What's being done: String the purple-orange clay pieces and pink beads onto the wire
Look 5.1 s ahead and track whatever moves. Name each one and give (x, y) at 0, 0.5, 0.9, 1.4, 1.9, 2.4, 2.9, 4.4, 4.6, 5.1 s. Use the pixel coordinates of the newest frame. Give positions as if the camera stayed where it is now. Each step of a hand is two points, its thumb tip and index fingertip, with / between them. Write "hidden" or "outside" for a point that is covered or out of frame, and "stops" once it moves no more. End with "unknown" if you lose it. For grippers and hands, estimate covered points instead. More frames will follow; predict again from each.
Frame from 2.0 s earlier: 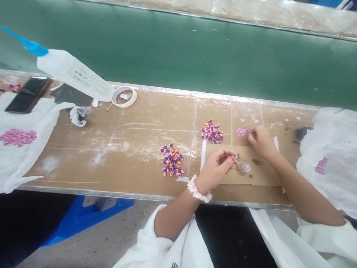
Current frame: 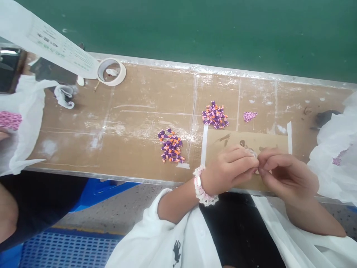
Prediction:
purple-orange clay piece: hidden hidden hidden hidden hidden hidden (238, 153) (242, 156) (243, 155) (219, 122)
small pink bead: (258, 170) (254, 171) (249, 172) (255, 167) (253, 159) (249, 158) (252, 160) (247, 161) (246, 160) hidden
left hand: (256, 170)/(260, 174) (251, 173)/(255, 174) (246, 175)/(249, 177) (240, 168)/(238, 163) (180, 145)/(179, 143) (183, 141)/(185, 137) (241, 150)/(240, 147) (252, 159)/(247, 156) (251, 157)/(245, 154) (222, 123)/(218, 118)
right hand: (262, 169)/(266, 175) (258, 172)/(263, 177) (254, 174)/(255, 183) (261, 172)/(266, 179) (258, 158)/(260, 162) (256, 159)/(257, 163) (255, 164)/(271, 179) (252, 165)/(267, 188) (250, 163)/(262, 183) (265, 122)/(262, 119)

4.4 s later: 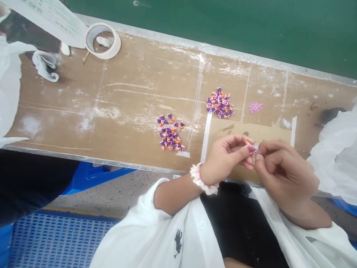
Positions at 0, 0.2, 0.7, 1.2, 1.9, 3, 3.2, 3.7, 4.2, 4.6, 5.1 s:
purple-orange clay piece: (250, 146) (250, 145) (225, 110) hidden hidden hidden hidden hidden hidden hidden hidden
small pink bead: hidden hidden hidden (262, 107) (262, 139) (260, 144) (260, 145) (261, 149) (261, 148) (264, 151) (265, 146)
left hand: (262, 149)/(254, 147) (260, 147)/(251, 145) (227, 113)/(224, 106) (232, 124)/(233, 116) (263, 142)/(259, 142) (262, 145)/(259, 150) (262, 147)/(259, 150) (266, 151)/(258, 151) (259, 150)/(259, 156) (261, 152)/(261, 156) (196, 125)/(196, 124)
right hand: (259, 156)/(274, 179) (256, 153)/(268, 174) (271, 115)/(268, 112) (264, 108)/(260, 110) (264, 140)/(265, 143) (261, 147)/(262, 145) (260, 148)/(259, 146) (259, 148)/(258, 150) (263, 154)/(262, 155) (264, 154)/(270, 152) (264, 153)/(265, 147)

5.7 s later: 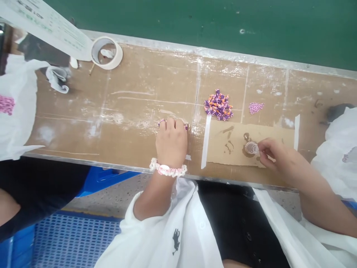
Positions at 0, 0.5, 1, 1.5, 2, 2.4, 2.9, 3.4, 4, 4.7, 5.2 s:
purple-orange clay piece: hidden hidden (217, 133) (232, 142) (238, 149) (240, 152) (240, 149) (223, 117) (215, 123) stops
purple-orange clay piece: hidden hidden hidden hidden hidden hidden hidden hidden hidden (204, 131) (233, 145)
small pink bead: (258, 154) (254, 151) (260, 151) (246, 152) (242, 154) (241, 155) (242, 153) hidden hidden hidden hidden
left hand: (182, 128)/(180, 130) (188, 126)/(190, 129) (219, 135)/(221, 129) (235, 141)/(229, 141) (244, 147)/(235, 146) (247, 151)/(233, 149) (247, 147)/(238, 147) (226, 117)/(222, 113) (187, 130)/(182, 130) (202, 134)/(201, 136) (219, 140)/(224, 142)
right hand: (263, 154)/(261, 154) (261, 151)/(257, 153) (264, 152)/(265, 154) (247, 156)/(258, 159) (246, 158)/(254, 168) (246, 158)/(249, 163) (246, 155)/(247, 161) (256, 152)/(259, 152) (266, 120)/(262, 121) (260, 118)/(257, 120) (260, 119)/(259, 122)

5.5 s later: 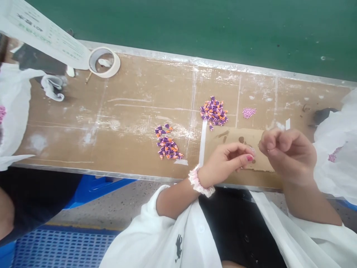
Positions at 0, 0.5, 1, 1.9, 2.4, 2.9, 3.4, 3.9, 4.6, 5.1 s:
purple-orange clay piece: (252, 159) hidden hidden (238, 151) (228, 148) (234, 151) (242, 159) (241, 160) (241, 148) hidden
small pink bead: (266, 147) (263, 165) (260, 165) (258, 149) (249, 153) (254, 154) (246, 162) (245, 163) hidden hidden
left hand: (257, 158)/(254, 159) (268, 167)/(261, 166) (259, 166)/(256, 169) (238, 151)/(239, 147) (234, 147)/(227, 148) (240, 151)/(235, 152) (245, 158)/(239, 162) (248, 160)/(240, 162) (245, 146)/(238, 149) (189, 126)/(187, 124)
right hand: (269, 151)/(283, 153) (268, 167)/(278, 175) (263, 167)/(278, 169) (260, 153)/(261, 149) (253, 154)/(248, 155) (258, 158)/(267, 163) (252, 165)/(262, 176) (250, 165)/(258, 176) (251, 162)/(253, 163) (259, 151)/(262, 151)

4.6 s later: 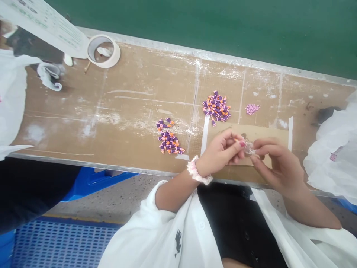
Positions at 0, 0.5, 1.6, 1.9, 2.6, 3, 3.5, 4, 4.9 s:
purple-orange clay piece: hidden hidden (214, 130) (216, 133) (218, 132) (221, 133) (249, 152) (250, 157) (252, 157)
small pink bead: hidden hidden hidden hidden hidden (258, 107) (257, 148) (254, 156) (255, 156)
left hand: (248, 142)/(241, 145) (191, 121)/(189, 119) (214, 128)/(213, 135) (221, 132)/(217, 131) (220, 128)/(215, 134) (223, 130)/(218, 133) (255, 153)/(249, 159) (259, 158)/(252, 163) (254, 157)/(254, 163)
right hand: (254, 158)/(257, 159) (262, 148)/(265, 148) (265, 114)/(261, 111) (266, 113)/(258, 108) (263, 114)/(260, 111) (262, 110)/(260, 111) (260, 151)/(265, 150) (259, 159)/(257, 163) (257, 158)/(260, 160)

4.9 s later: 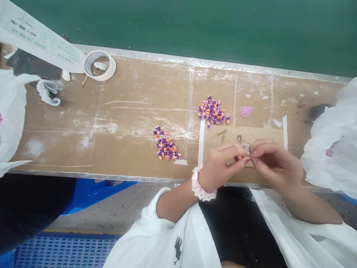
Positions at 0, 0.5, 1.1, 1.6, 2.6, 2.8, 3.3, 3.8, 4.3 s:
purple-orange clay piece: (247, 159) (236, 149) (231, 144) (239, 152) (243, 157) (243, 157) (245, 164) (246, 164) (246, 161)
small pink bead: (250, 157) (250, 150) (252, 148) (245, 155) (246, 160) (246, 160) (247, 166) (247, 166) (247, 163)
left hand: (249, 158)/(250, 164) (241, 149)/(240, 149) (235, 141)/(228, 147) (244, 151)/(238, 155) (251, 154)/(240, 159) (251, 155)/(240, 159) (254, 161)/(240, 164) (256, 160)/(240, 163) (256, 158)/(242, 161)
right hand: (252, 159)/(254, 161) (255, 153)/(250, 153) (254, 151)/(252, 150) (251, 159)/(250, 160) (253, 165)/(250, 166) (252, 165)/(250, 167) (254, 167)/(253, 170) (255, 167)/(254, 171) (253, 163)/(253, 167)

